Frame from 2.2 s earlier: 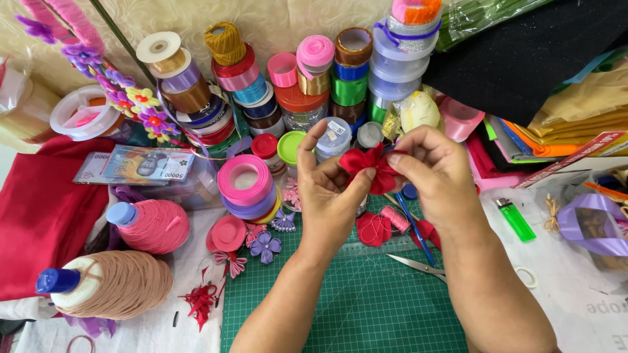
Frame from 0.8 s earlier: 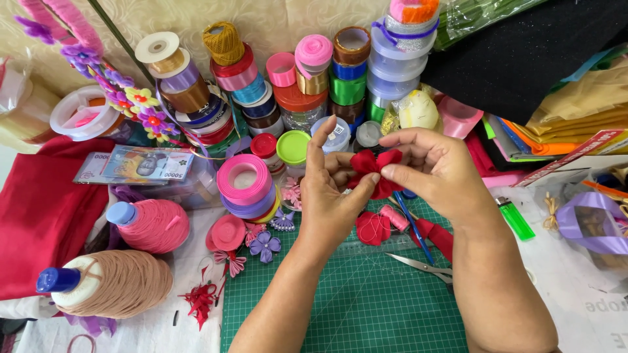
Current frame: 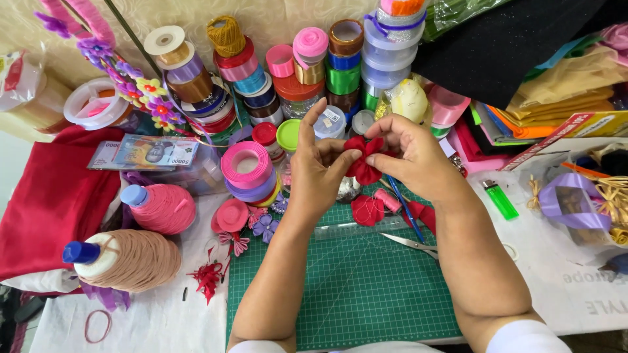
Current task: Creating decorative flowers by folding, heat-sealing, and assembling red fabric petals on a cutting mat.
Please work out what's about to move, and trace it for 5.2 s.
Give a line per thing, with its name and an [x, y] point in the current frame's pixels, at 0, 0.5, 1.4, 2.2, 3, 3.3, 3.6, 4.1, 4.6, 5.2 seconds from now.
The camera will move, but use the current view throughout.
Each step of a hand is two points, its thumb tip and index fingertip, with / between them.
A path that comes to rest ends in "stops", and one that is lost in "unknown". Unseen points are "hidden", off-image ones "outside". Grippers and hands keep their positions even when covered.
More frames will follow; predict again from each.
red fabric flower: [364, 159] [365, 157] [359, 143] [370, 164] [348, 141] stops
left hand: [355, 151]/[319, 103] [354, 154]/[314, 104] [358, 148]/[303, 113] [367, 165]/[326, 110] [344, 146]/[286, 109] [341, 143]/[282, 109] [342, 143]/[285, 110] [344, 141]/[294, 109] [347, 144]/[294, 109] [341, 146]/[293, 107]
right hand: [370, 161]/[363, 131] [370, 159]/[369, 129] [369, 141]/[374, 122] [364, 150]/[363, 125] [351, 155]/[358, 151] [356, 145]/[358, 150] [349, 147]/[352, 153] [352, 145]/[353, 144] [351, 144]/[352, 141] [361, 142]/[375, 126]

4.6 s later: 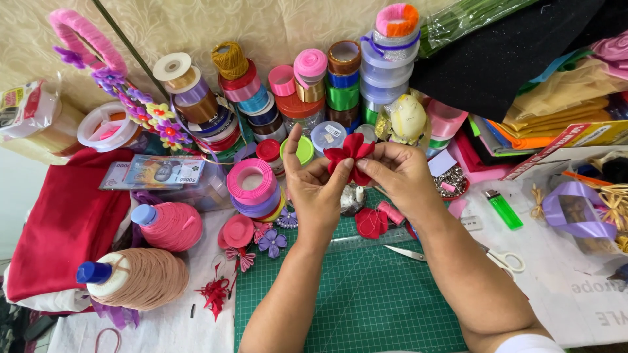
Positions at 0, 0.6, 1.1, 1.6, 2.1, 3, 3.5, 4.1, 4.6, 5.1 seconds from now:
red fabric flower: [350, 158] [348, 158] [354, 166] [359, 170] [362, 171] [357, 172] [364, 182] [363, 171] [357, 163] [363, 175]
left hand: [349, 162]/[296, 130] [343, 164]/[296, 128] [350, 168]/[305, 127] [354, 171]/[314, 127] [356, 175]/[314, 129] [353, 177]/[313, 128] [356, 183]/[315, 122] [358, 176]/[311, 124] [357, 166]/[306, 132] [361, 178]/[321, 126]
right hand: [352, 162]/[353, 159] [362, 160]/[376, 145] [362, 166]/[371, 142] [365, 174]/[371, 135] [365, 173]/[368, 135] [365, 178]/[366, 143] [363, 184]/[362, 141] [367, 168]/[369, 140] [363, 172]/[369, 140] [364, 169]/[373, 136]

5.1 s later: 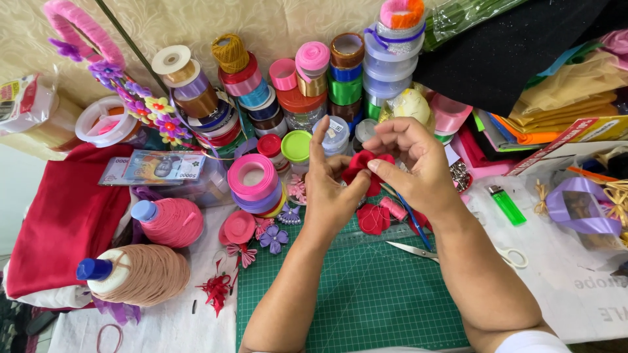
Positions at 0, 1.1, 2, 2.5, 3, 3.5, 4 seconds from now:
red fabric flower: [366, 171] [375, 179] [353, 159] [346, 154] [352, 155] [370, 165] [379, 160]
left hand: [363, 174]/[323, 120] [372, 180]/[349, 131] [352, 163]/[312, 123] [345, 157]/[302, 126] [351, 158]/[308, 128] [367, 170]/[327, 127] [362, 166]/[326, 125]
right hand: [366, 164]/[376, 130] [373, 166]/[377, 131] [376, 160]/[380, 136] [356, 174]/[361, 142] [357, 173]/[362, 137] [371, 163]/[375, 131] [374, 158]/[377, 133]

